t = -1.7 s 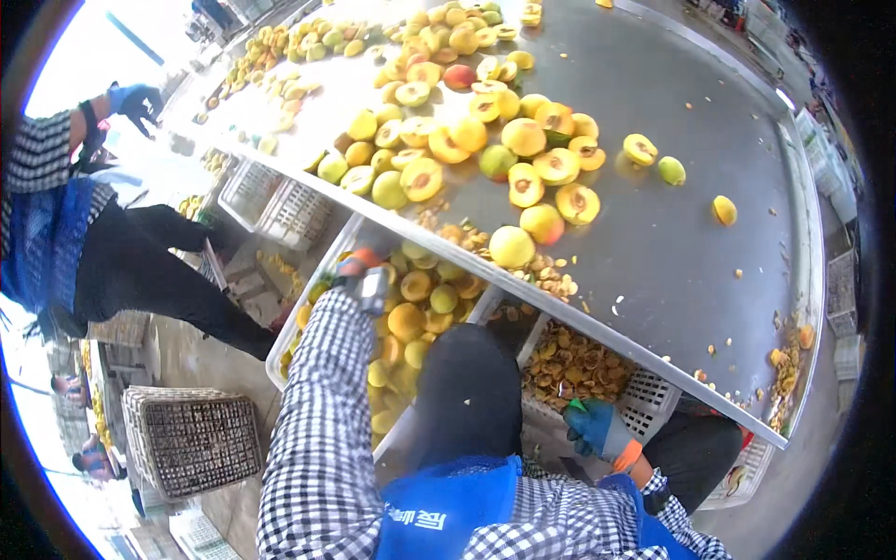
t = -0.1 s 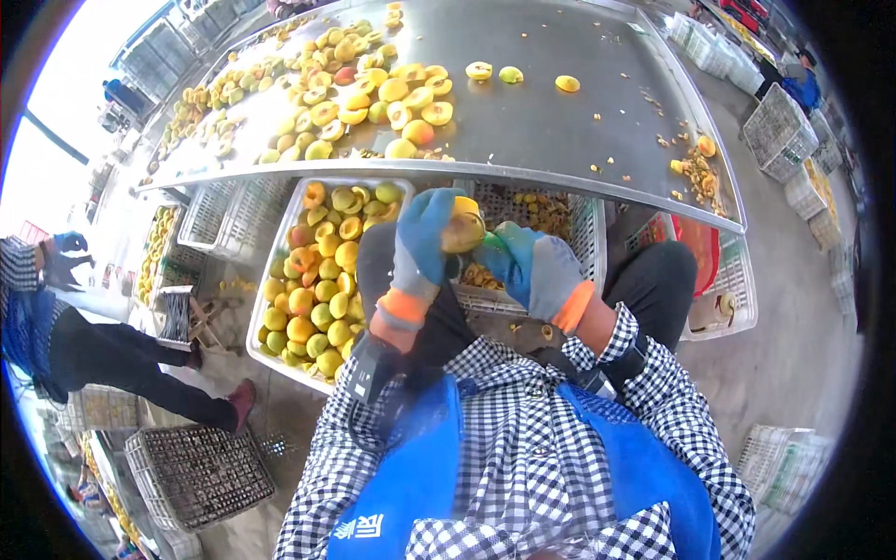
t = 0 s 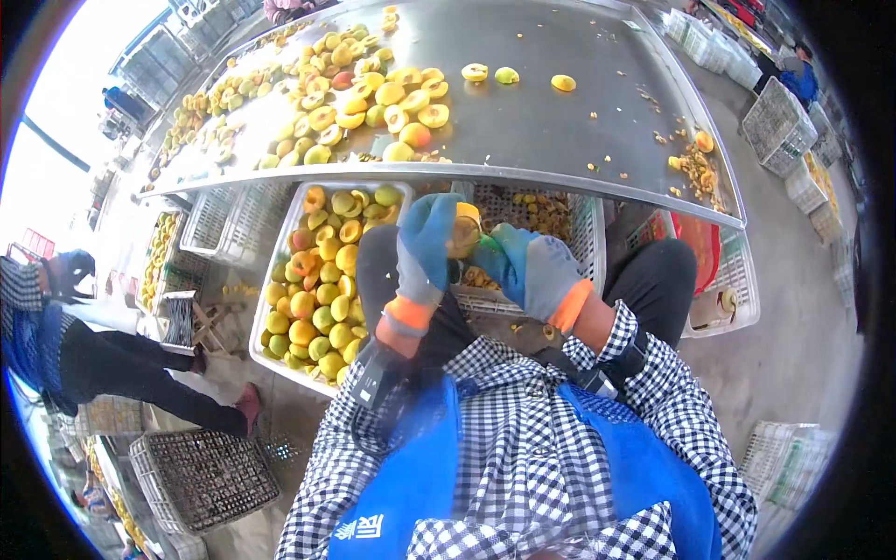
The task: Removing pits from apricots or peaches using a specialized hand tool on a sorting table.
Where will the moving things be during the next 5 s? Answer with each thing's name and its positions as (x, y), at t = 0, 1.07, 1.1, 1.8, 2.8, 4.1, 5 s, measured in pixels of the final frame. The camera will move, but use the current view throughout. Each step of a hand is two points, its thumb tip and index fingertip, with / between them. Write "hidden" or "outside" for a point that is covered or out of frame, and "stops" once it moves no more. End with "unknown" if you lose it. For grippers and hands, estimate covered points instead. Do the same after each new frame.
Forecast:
green-handled pitting tool: (486, 244) hidden hidden (527, 286) (541, 255) (524, 278) (516, 279)
left hand: (449, 207)/(460, 201) (491, 209)/(494, 219) (492, 209)/(496, 218) (510, 219)/(512, 221) (515, 198)/(517, 207) (367, 318)/(355, 306) (352, 274)/(338, 264)
right hand: (478, 266)/(496, 250) (480, 306)/(476, 289) (482, 305)/(478, 287) (505, 313)/(504, 297) (547, 250)/(536, 256) (518, 291)/(524, 293) (517, 292)/(525, 292)

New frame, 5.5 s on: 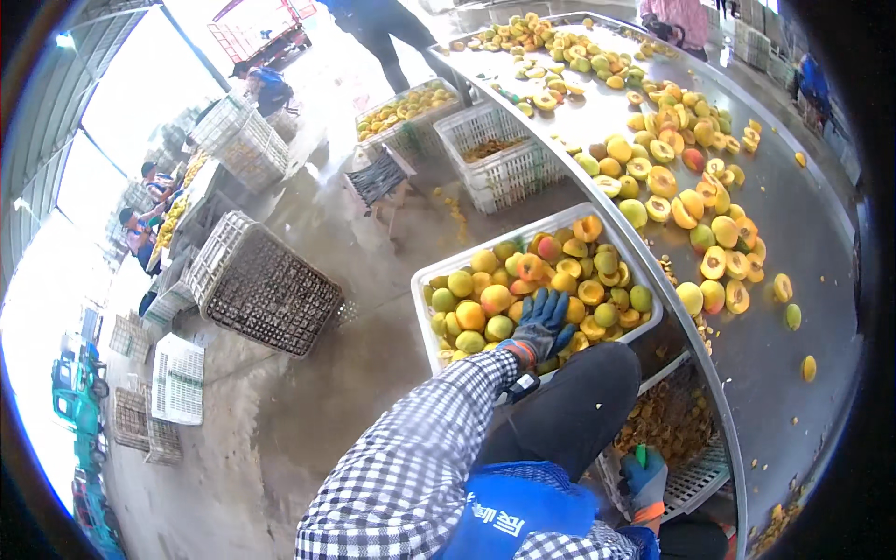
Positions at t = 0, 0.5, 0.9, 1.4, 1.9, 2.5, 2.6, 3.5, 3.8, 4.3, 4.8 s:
green-handled pitting tool: (641, 454) (668, 463) (806, 410) (799, 302) (798, 276) (793, 290) (793, 290) (794, 287) (795, 282) (774, 372) (631, 323)
green peach half: (792, 316) (792, 316) (792, 316) (784, 310) (769, 311) stops
small yellow peach half: (808, 368) (808, 368) (808, 368) (793, 326) (781, 328) stops
red-skinned peach half: (693, 160) (693, 160) (693, 160) (693, 160) (704, 183) (681, 201) stops
bunch of yellow-green peach halves: (693, 213) (693, 213) (693, 213) (683, 233) (686, 250) (706, 245) (706, 245) (700, 245) stops
left hand: (569, 328)/(562, 293) (559, 326)/(558, 303) (596, 245)/(598, 234) (666, 144)/(663, 130) (687, 197)/(681, 186) (755, 153)/(753, 134) (757, 152)/(755, 132) (723, 237)/(732, 223) (561, 299)/(550, 283) (514, 297)/(518, 274) (535, 281)/(536, 260)
right hand: (630, 458)/(631, 462) (648, 480)/(660, 470) (803, 413)/(797, 415) (800, 318)/(802, 302) (799, 295)/(803, 284) (793, 310)/(801, 293) (792, 309)/(802, 291) (794, 303)/(799, 297) (793, 296)/(796, 293) (762, 378)/(774, 356) (649, 327)/(643, 298)

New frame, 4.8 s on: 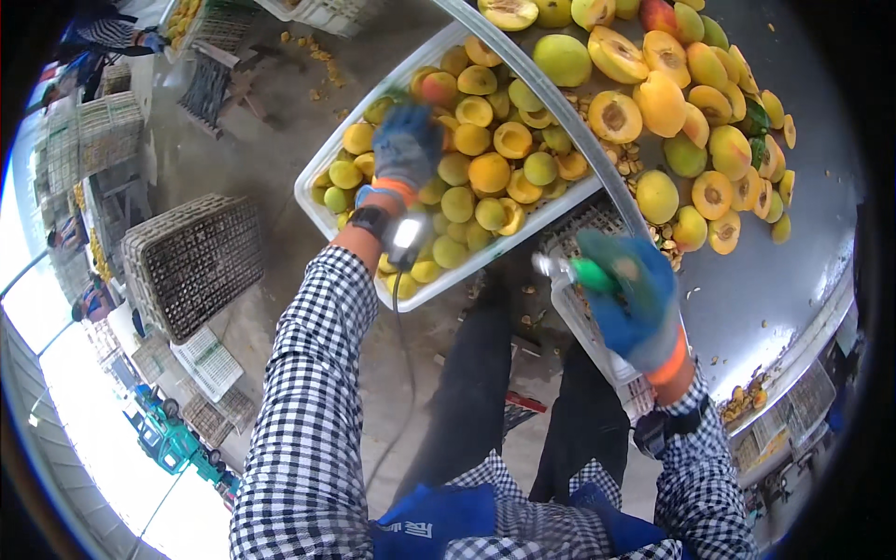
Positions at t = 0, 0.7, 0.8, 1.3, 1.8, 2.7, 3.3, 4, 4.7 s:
green-handled pitting tool: (577, 272) (633, 227) (630, 225) (720, 284) (736, 356) (682, 398) hidden hidden (703, 442)
large orange-yellow peach half: (616, 55) (616, 55) (629, 77) (683, 222) (708, 363) (695, 383) (698, 409) (676, 490) (722, 451)
left hand: (438, 131)/(430, 102) (565, 78)/(577, 34) (614, 77)/(628, 42) (715, 185)/(679, 165) (728, 328)/(715, 329) (707, 359)/(710, 339) (720, 389)/(708, 367) (727, 443)/(743, 403) (738, 447)/(737, 402)
right hand: (605, 270)/(598, 232) (640, 252)/(652, 212) (638, 251)/(649, 216) (687, 297)/(723, 266) (716, 380)/(726, 347) (684, 410)/(670, 390) (656, 436)/(649, 436) (670, 472)/(662, 455) (703, 462)/(689, 439)

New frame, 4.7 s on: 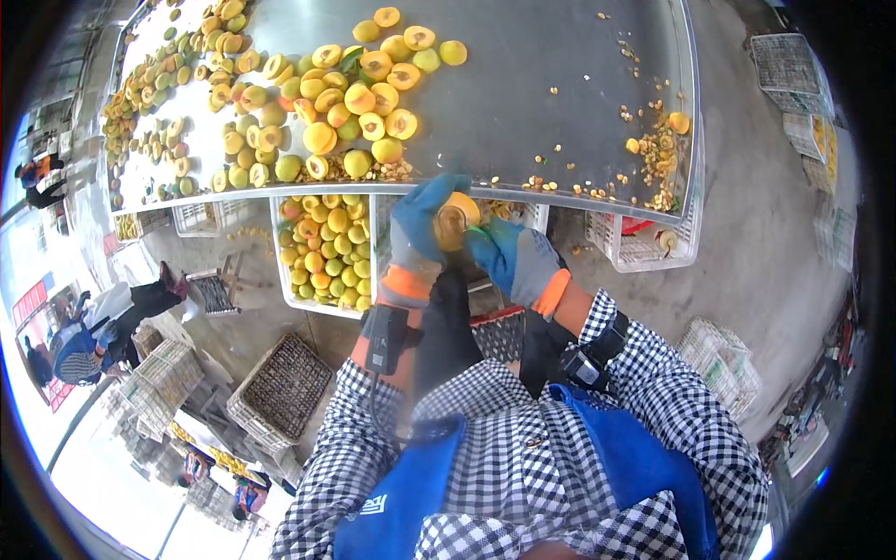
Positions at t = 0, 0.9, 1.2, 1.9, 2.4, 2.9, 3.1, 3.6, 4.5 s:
green-handled pitting tool: (473, 228) hidden hidden (497, 291) (499, 267) (566, 150) (449, 176) (379, 170) (384, 171)
large orange-yellow peach half: (456, 221) (463, 207) (472, 224) (493, 246) (492, 232) (409, 254) (357, 267) hidden hidden
left hand: (472, 205)/(460, 184) (465, 194)/(465, 189) (463, 190)/(462, 193) (500, 224)/(499, 225) (484, 203)/(496, 209) (410, 252)/(401, 239) (359, 265)/(349, 258) (306, 217)/(294, 208) (322, 198)/(292, 200)
right hand: (471, 239)/(479, 235) (468, 242)/(462, 250) (470, 263)/(470, 257) (492, 270)/(475, 308) (495, 253)/(485, 277) (556, 151)/(553, 137) (459, 184)/(451, 164) (379, 177)/(368, 155) (386, 176)/(372, 154)

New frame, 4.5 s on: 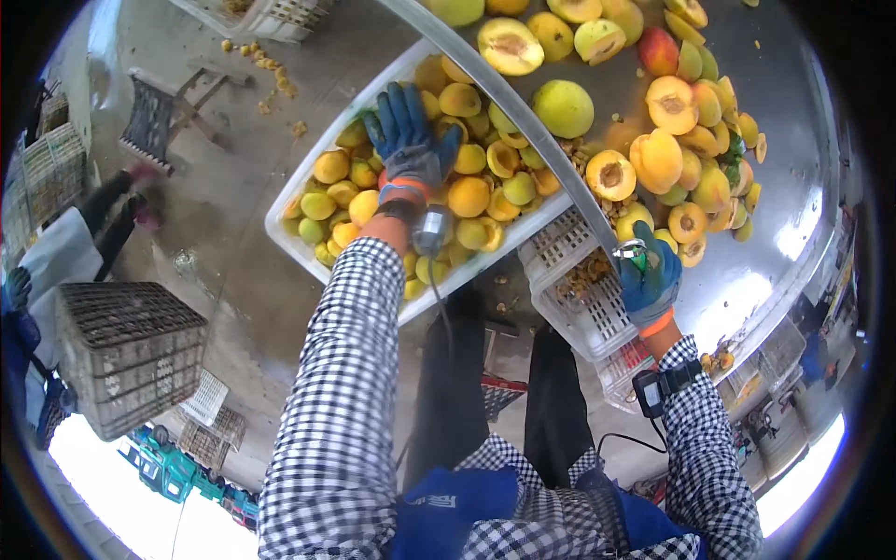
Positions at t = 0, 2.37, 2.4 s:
left hand: (456, 132)/(413, 91) (393, 367)/(389, 362) (401, 370)/(397, 366)
right hand: (624, 257)/(641, 224) (673, 226)/(678, 203) (670, 229)/(674, 206)

